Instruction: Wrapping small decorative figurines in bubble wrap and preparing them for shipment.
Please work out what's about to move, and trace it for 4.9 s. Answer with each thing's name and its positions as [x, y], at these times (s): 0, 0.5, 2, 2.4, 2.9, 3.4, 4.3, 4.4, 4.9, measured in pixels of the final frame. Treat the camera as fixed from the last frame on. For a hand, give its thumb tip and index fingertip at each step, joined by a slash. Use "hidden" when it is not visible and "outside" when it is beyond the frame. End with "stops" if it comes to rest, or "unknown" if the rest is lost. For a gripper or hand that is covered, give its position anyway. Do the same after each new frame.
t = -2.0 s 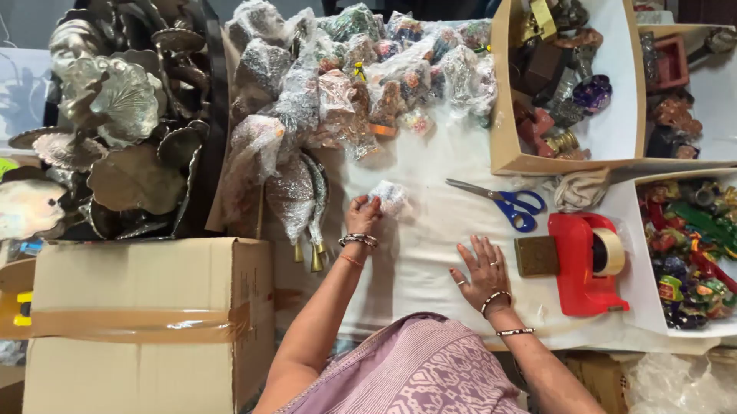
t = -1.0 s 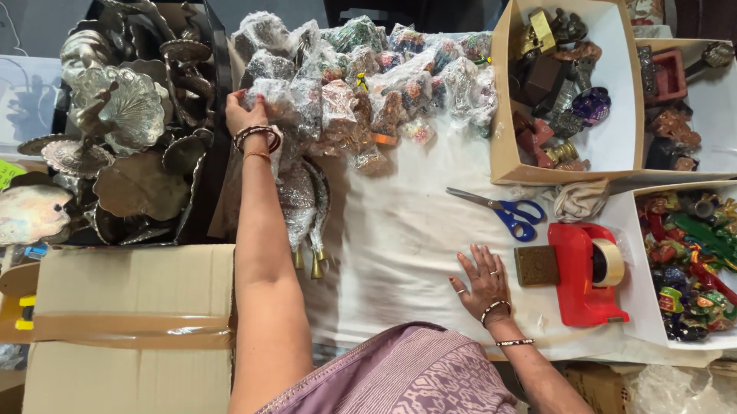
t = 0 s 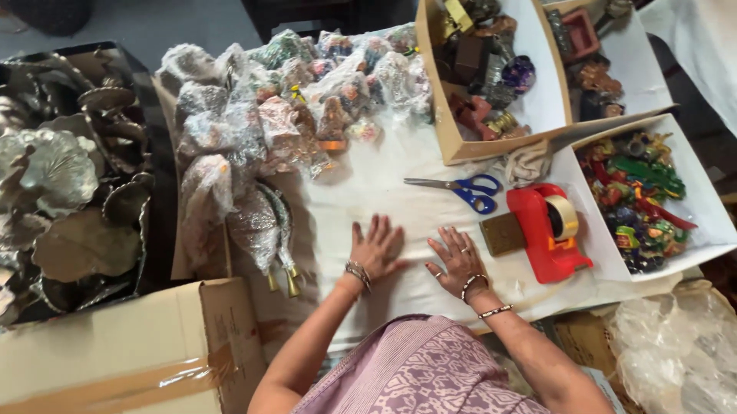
clear bubble wrap sheet: hidden hidden [720, 343] outside [700, 320] [681, 332] [656, 312] [660, 312] [658, 321]
left hand: [405, 262]/[398, 226] [406, 265]/[397, 232] [445, 272]/[436, 244] [450, 270]/[439, 243] [553, 282]/[560, 268] [625, 358]/[651, 331] [628, 319]/[633, 311] [635, 320]/[643, 291] [632, 336]/[643, 329]
right hand: [429, 264]/[431, 239] [427, 265]/[428, 240] [700, 317]/[724, 311] outside [726, 312]/[717, 311] [695, 337]/[699, 327] [676, 317]/[681, 308] [682, 318]/[692, 310] [647, 349]/[668, 325]

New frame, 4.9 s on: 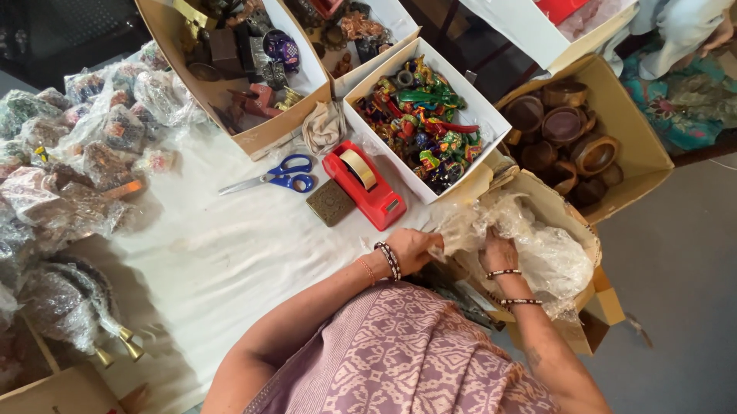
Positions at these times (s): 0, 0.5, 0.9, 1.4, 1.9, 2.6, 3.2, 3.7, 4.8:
clear bubble wrap sheet: [466, 228] [386, 236] [320, 246] [288, 247] [231, 258] [231, 260] [246, 254] [245, 260] [241, 264]
left hand: [432, 256]/[439, 245] [319, 214]/[324, 201] [214, 245]/[211, 221] [287, 277]/[294, 274] [224, 281]/[226, 268] [226, 295]/[232, 302] [251, 297]/[218, 267] [248, 294]/[210, 271] [247, 288]/[223, 261]
right hand: [480, 250]/[489, 223] [483, 247]/[481, 218] [476, 235]/[488, 221] [327, 263]/[320, 246] [280, 268]/[262, 251] [273, 230]/[262, 215] [300, 256]/[293, 259] [302, 263]/[299, 254] [285, 303]/[270, 272]

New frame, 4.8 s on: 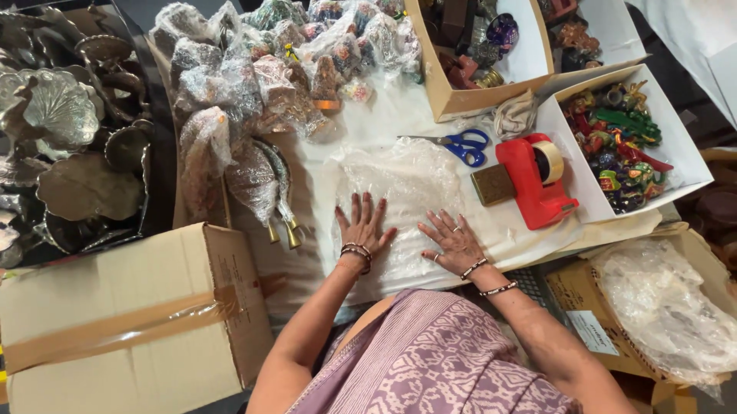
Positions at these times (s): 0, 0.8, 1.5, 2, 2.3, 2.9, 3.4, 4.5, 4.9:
left hand: [395, 229]/[382, 198] [397, 229]/[384, 198] [396, 221]/[381, 190] [350, 217]/[340, 194] [339, 210]/[315, 175] [330, 197]/[313, 180] [359, 213]/[327, 187] [374, 207]/[361, 178] [375, 212]/[371, 179]
right hand: [422, 255]/[419, 223] [418, 180]/[417, 163] [420, 174]/[418, 171] [440, 201]/[437, 196] [450, 204]/[437, 190] [452, 208]/[443, 198] [447, 219]/[440, 206] [412, 212]/[418, 177] [390, 216]/[400, 175]

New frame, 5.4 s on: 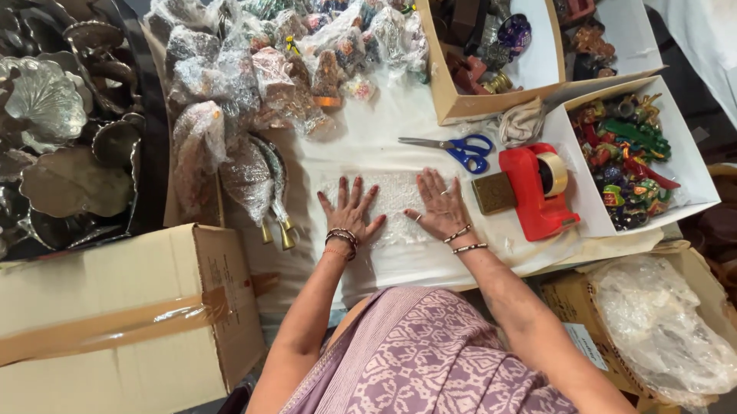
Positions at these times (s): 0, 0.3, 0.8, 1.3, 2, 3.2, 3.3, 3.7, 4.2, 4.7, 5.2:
blue-handled scissors: [447, 145] [447, 145] [447, 145] [446, 145] [451, 154] [449, 260] [448, 258] [438, 236] [435, 231] [432, 224] [437, 229]
clear bubble wrap sheet: [391, 207] [391, 207] [395, 212] [394, 209] [394, 209] [401, 176] stops
left hand: [384, 217]/[375, 186] [383, 217]/[374, 187] [338, 191]/[342, 180] [382, 231]/[381, 195] [384, 231]/[381, 193] [399, 234]/[396, 206] [397, 227]/[397, 207] [394, 227]/[397, 211] stops
right hand: [405, 211]/[421, 170] [414, 204]/[435, 170] [443, 192]/[441, 180] [471, 164]/[463, 156] [468, 170]/[468, 159] [457, 277]/[452, 263] [453, 274]/[447, 264] [439, 250]/[436, 248] [440, 244]/[434, 243] [435, 236]/[431, 237] [440, 243]/[436, 241]

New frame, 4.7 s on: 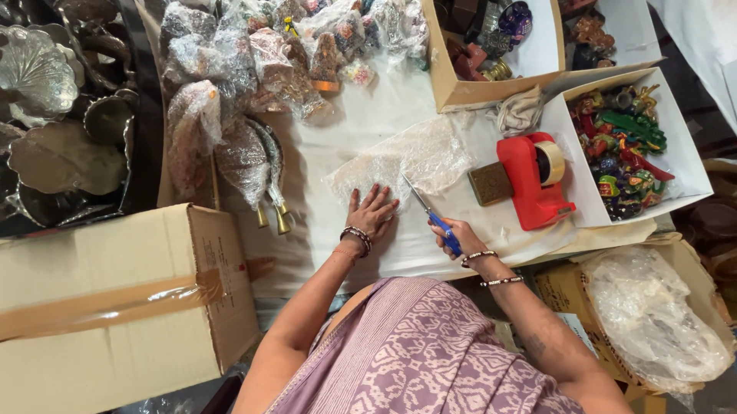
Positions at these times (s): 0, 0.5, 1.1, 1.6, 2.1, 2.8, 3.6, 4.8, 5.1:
blue-handled scissors: [432, 214] [436, 219] [443, 232] [433, 215] [424, 205] [416, 190] [415, 186] [411, 180] [415, 185]
right hand: [434, 227]/[429, 227] [438, 233]/[435, 232] [444, 245]/[440, 243] [434, 226]/[431, 229] [424, 218]/[423, 220] [417, 202]/[418, 205] [416, 199]/[416, 201] [413, 190]/[412, 193] [418, 197]/[416, 199]

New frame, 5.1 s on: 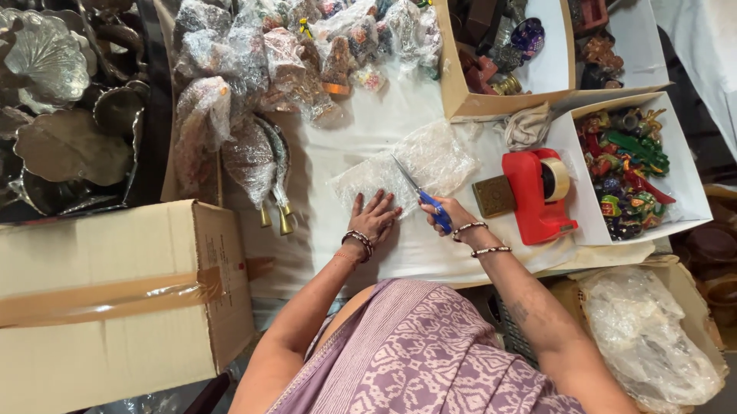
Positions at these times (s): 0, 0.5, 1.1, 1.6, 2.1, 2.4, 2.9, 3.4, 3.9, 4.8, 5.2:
blue-handled scissors: [421, 193] [414, 185] [464, 227] [473, 231] stops
clear bubble wrap sheet: [403, 170] [404, 171] [369, 209] [371, 222] stops
small clear bubble wrap piece: hidden hidden [444, 159] [444, 159] [446, 157] [422, 192] [410, 188] [414, 192] [406, 192] [395, 190] [392, 193]
left hand: [389, 225]/[401, 209] [389, 223]/[399, 209] [382, 241]/[384, 232] [395, 232]/[391, 198] [393, 234]/[389, 199] [380, 201]/[377, 183] [375, 198]/[358, 182] [385, 203]/[380, 191] [387, 205]/[384, 195] [333, 198]/[331, 191] [332, 201]/[325, 181]
right hand: [423, 205]/[421, 206] [411, 196]/[412, 199] [471, 261]/[473, 225] [441, 212]/[441, 181] [443, 195]/[435, 184] [432, 222]/[416, 214] [442, 208]/[456, 184] [391, 237]/[386, 226] [410, 214]/[416, 202] [451, 189]/[454, 187] [456, 188]/[455, 185]

